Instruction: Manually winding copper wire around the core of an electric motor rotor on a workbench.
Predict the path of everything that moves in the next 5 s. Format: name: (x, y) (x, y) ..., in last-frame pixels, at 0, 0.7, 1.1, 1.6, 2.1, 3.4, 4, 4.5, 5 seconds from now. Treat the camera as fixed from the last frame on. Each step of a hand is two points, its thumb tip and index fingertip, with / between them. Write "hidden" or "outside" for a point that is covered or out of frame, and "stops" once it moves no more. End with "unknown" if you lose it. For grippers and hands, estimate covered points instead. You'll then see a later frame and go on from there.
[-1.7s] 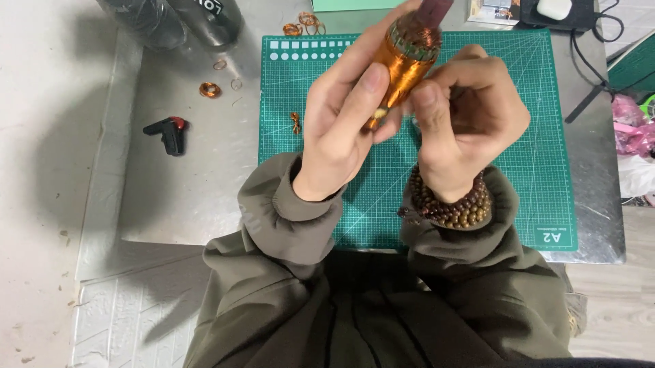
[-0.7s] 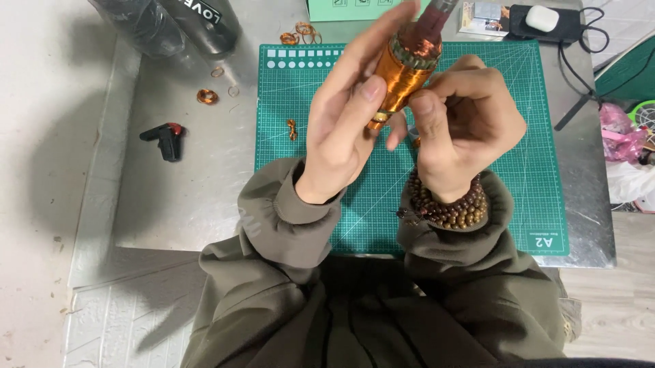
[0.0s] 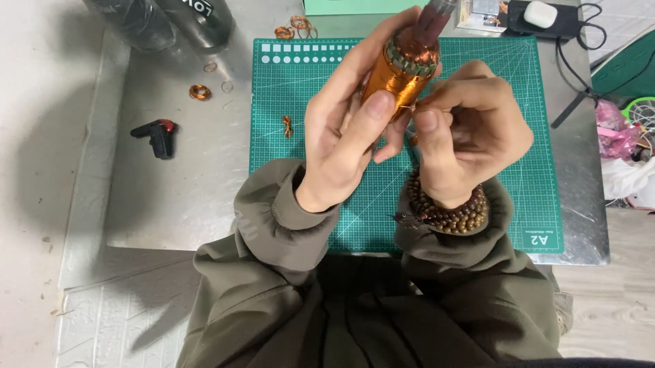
copper-wound motor rotor: (401, 76) (399, 88) (402, 86) (396, 76) (397, 88) (398, 57) (398, 60) (400, 63) (401, 66)
left hand: (383, 101)/(401, 24) (368, 95)/(407, 27) (361, 102)/(379, 36) (383, 103)/(395, 25) (387, 114)/(402, 38) (378, 74)/(390, 18) (370, 73)/(387, 20) (367, 71)/(390, 19) (388, 99)/(401, 34)
right hand: (424, 110)/(432, 104) (415, 113)/(431, 107) (405, 118)/(421, 110) (419, 104)/(431, 101) (419, 116)/(428, 107) (402, 101)/(408, 95) (407, 91)/(416, 92) (408, 88)/(415, 87) (413, 92)/(425, 93)

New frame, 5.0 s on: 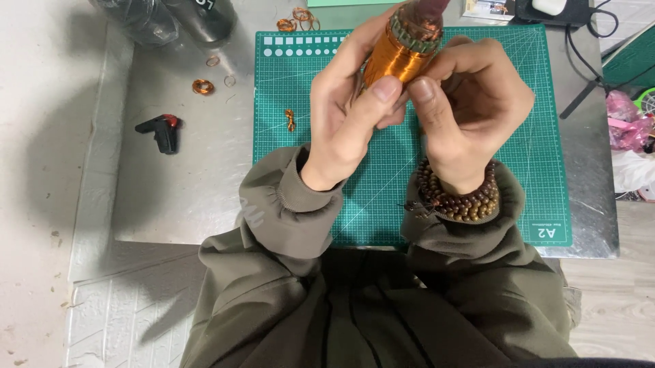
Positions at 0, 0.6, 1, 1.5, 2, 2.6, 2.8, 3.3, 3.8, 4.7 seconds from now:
copper-wound motor rotor: (403, 53) (403, 55) (405, 53) (408, 49) (407, 54) (409, 54) (404, 57) (393, 62) (407, 62) (409, 54)
left hand: (389, 87)/(403, 20) (369, 71)/(404, 15) (384, 76)/(405, 16) (382, 84)/(408, 9) (383, 75)/(410, 15) (375, 66)/(405, 3) (398, 88)/(403, 9) (379, 92)/(397, 15) (390, 91)/(399, 14) (374, 62)/(409, 3)

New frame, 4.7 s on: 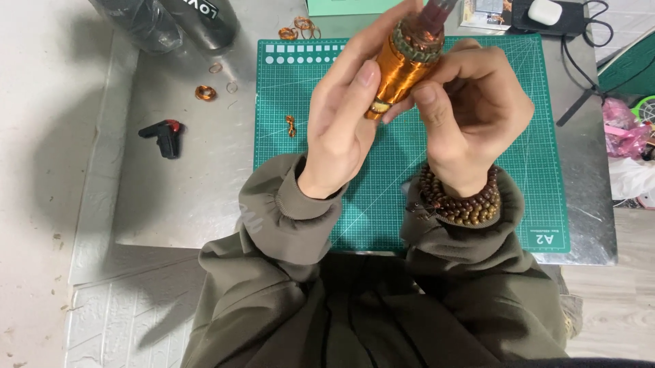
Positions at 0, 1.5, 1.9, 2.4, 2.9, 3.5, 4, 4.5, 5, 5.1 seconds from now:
left hand: (371, 71)/(405, 14) (381, 96)/(401, 35) (375, 84)/(402, 28) (396, 98)/(404, 34) (397, 94)/(405, 23) (386, 99)/(399, 32) (385, 89)/(401, 19) (375, 81)/(404, 25) (380, 77)/(411, 22) (375, 81)/(405, 16)

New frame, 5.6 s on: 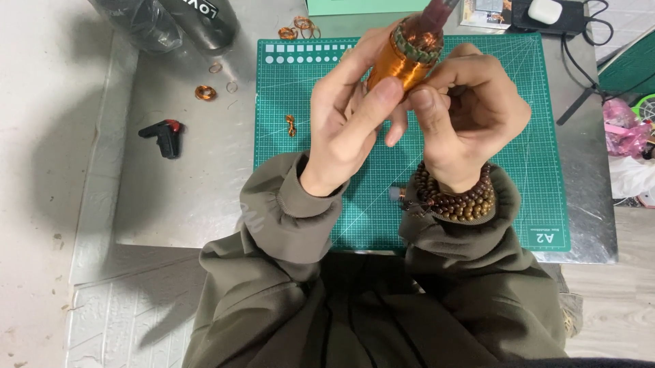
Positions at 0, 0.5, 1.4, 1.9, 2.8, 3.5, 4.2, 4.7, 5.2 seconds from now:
copper-wound motor rotor: (404, 63) (403, 59) (399, 65) (397, 67) (403, 69) (386, 81) (349, 80) (340, 90) (332, 94)
left hand: (391, 88)/(407, 32) (374, 77)/(398, 23) (381, 78)/(407, 27) (367, 68)/(406, 23) (405, 96)/(410, 27) (387, 105)/(400, 42) (355, 108)/(366, 38) (344, 121)/(361, 45) (337, 122)/(343, 49)
right hand: (420, 91)/(430, 90) (414, 85)/(424, 88) (410, 86)/(424, 92) (410, 83)/(426, 86) (428, 78)/(435, 81) (423, 71)/(436, 80) (412, 42)/(413, 53) (411, 67)/(418, 75) (415, 81)/(420, 90)

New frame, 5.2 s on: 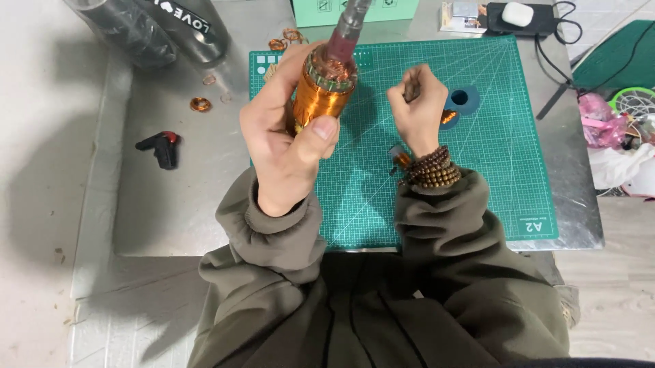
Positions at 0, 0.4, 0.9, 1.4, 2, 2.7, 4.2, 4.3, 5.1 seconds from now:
copper-wound motor rotor: (323, 92) (285, 95) (335, 78) (353, 70) (358, 61) (379, 63) (390, 66) stops
left hand: (329, 115)/(332, 52) (292, 124)/(290, 52) (348, 97)/(347, 33) (363, 97)/(367, 28) (369, 89)/(363, 16) (368, 85)/(378, 28) (365, 83)/(394, 28) (363, 83)/(390, 26) (370, 82)/(394, 31)
right hand: (400, 83)/(405, 91) (400, 93)/(403, 98) (366, 121)/(358, 95) (365, 98)/(367, 97) (365, 92)/(377, 96) (399, 79)/(405, 86) (407, 82)/(414, 85) stops

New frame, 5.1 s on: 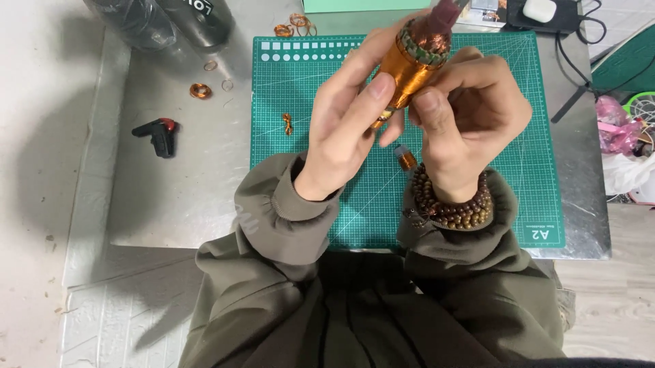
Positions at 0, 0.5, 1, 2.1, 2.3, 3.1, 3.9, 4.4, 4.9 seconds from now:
left hand: (384, 86)/(414, 30) (399, 104)/(410, 28) (384, 89)/(407, 28) (385, 71)/(407, 8) (376, 66)/(407, 8) (373, 69)/(405, 20) (381, 74)/(415, 20) (388, 86)/(409, 28) (380, 79)/(404, 14)
right hand: (424, 91)/(434, 93) (422, 100)/(434, 97) (427, 97)/(432, 99) (421, 71)/(433, 79) (421, 75)/(432, 80) (421, 83)/(430, 88) (430, 90)/(439, 94) (427, 94)/(436, 90) (430, 81)/(438, 79)

